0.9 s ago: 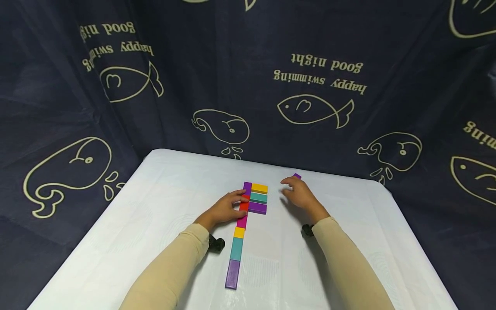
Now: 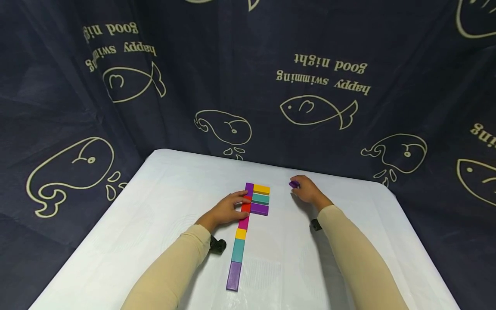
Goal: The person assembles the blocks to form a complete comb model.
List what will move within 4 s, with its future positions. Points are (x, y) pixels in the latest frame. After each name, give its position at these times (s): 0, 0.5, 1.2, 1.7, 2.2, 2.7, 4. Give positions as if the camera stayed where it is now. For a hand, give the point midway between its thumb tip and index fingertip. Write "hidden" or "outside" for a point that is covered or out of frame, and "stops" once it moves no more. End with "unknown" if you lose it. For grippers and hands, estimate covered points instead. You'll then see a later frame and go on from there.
purple rectangular block: (295, 184) (294, 188) (296, 191) (294, 197) (288, 200) (278, 207) (256, 219)
right hand: (293, 185) (295, 189) (295, 193) (296, 198) (289, 200) (278, 208) (255, 221)

